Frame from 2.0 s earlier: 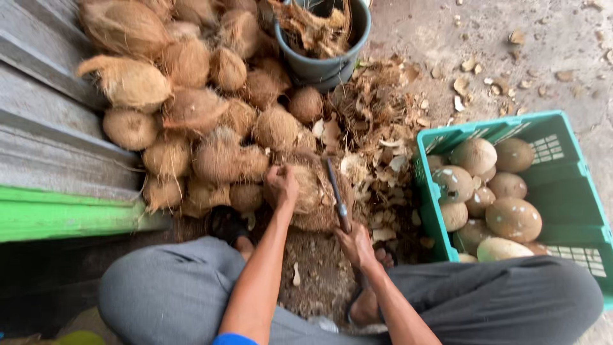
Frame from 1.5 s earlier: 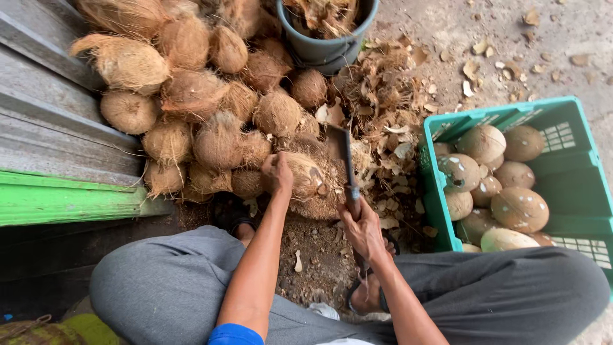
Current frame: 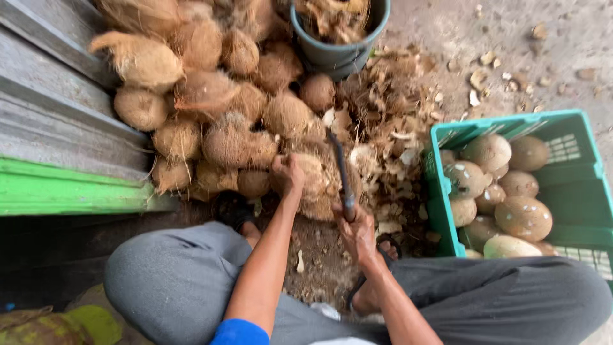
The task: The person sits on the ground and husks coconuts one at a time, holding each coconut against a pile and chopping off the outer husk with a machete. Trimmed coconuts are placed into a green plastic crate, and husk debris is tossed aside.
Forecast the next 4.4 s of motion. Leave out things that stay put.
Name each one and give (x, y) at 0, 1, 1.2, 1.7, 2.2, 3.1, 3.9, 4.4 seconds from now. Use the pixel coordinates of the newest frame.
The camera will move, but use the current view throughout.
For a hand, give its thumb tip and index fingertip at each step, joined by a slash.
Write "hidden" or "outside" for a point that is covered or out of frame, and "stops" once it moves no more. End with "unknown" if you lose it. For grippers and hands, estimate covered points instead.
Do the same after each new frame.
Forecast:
machete with wooden handle: (347, 194) (342, 202) (340, 199) (349, 208) (358, 193) (339, 199) (335, 196) (350, 192)
left hand: (291, 155)/(291, 165) (292, 156)/(289, 165) (289, 152)/(285, 156) (297, 155)/(294, 159) (289, 156)/(288, 168) (305, 160)/(278, 166) (286, 150)/(283, 159) (288, 154)/(283, 162)

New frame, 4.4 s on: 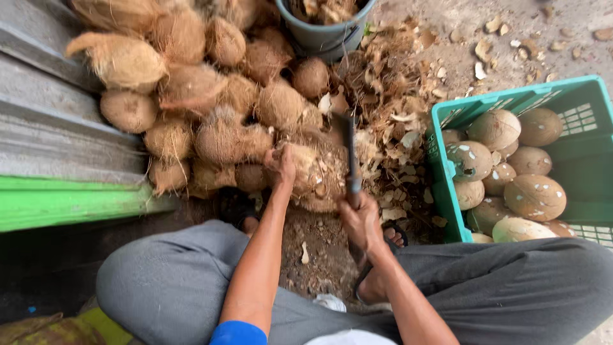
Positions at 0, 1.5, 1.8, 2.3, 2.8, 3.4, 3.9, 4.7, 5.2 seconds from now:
machete with wooden handle: (352, 179) (337, 186) (329, 193) (349, 185) (330, 193) (349, 182) (345, 185) (336, 186) (342, 183)
right hand: (338, 201)/(344, 212) (339, 206)/(339, 212) (332, 207)/(338, 216) (339, 204)/(340, 204) (334, 206)/(337, 215) (339, 202)/(346, 209) (337, 203)/(344, 212) (332, 203)/(332, 212) (330, 202)/(335, 215)

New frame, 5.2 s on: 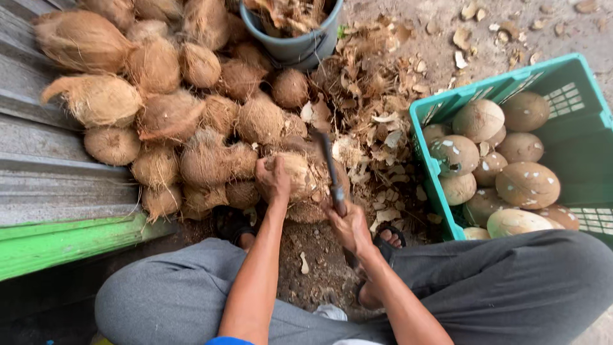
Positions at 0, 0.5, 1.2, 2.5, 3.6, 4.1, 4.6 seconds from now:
machete with wooden handle: (336, 188) (325, 195) (345, 180) (330, 195) (337, 194) (332, 197) (349, 176)
left hand: (279, 157)/(274, 162) (263, 162)/(262, 162) (278, 153)/(278, 157) (282, 151)/(280, 159) (286, 155)/(282, 162) (280, 155)/(278, 162) (276, 152)/(276, 162)
right hand: (326, 208)/(332, 221) (322, 219)/(335, 228) (332, 204)/(341, 216) (327, 210)/(332, 218) (336, 218)/(340, 224) (332, 214)/(334, 221) (341, 205)/(342, 207)

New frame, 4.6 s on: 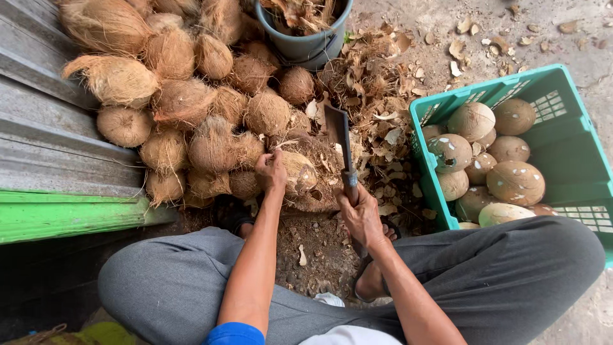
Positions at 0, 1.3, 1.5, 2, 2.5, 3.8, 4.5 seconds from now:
machete with wooden handle: (349, 173) (331, 192) (329, 192) (330, 186) (338, 185) (330, 188) (336, 188)
right hand: (340, 201)/(341, 203) (334, 215)/(335, 221) (328, 211)/(335, 215) (326, 205)/(335, 216) (327, 205)/(336, 217) (328, 209)/(334, 213) (329, 210)/(339, 217)

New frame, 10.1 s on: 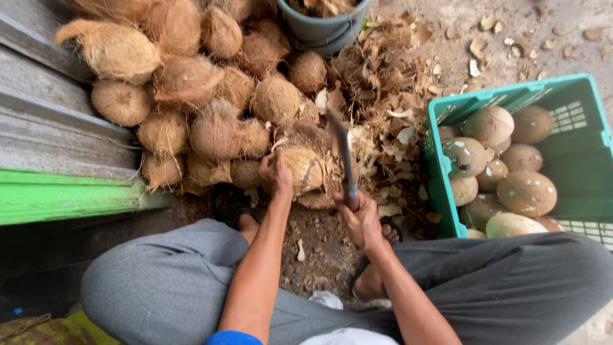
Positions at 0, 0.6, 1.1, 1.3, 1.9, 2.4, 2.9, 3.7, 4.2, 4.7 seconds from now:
machete with wooden handle: (350, 183) (333, 189) (340, 186) (345, 185) (335, 190) (337, 193) (349, 181) (361, 174) (328, 186) (330, 187)
left hand: (278, 147)/(282, 161) (278, 150)/(281, 158) (287, 147)/(283, 159) (290, 146)/(286, 157) (286, 148)/(282, 158) (281, 149)/(271, 156) (276, 147)/(275, 159) (280, 146)/(275, 156) (279, 146)/(275, 158) (292, 149)/(281, 148)
right hand: (337, 199)/(342, 212) (329, 211)/(333, 215) (332, 212)/(339, 221) (335, 211)/(335, 215) (329, 210)/(335, 217) (337, 206)/(350, 213) (333, 200)/(334, 206) (338, 192)/(342, 206) (326, 201)/(329, 211) (330, 208)/(335, 215)

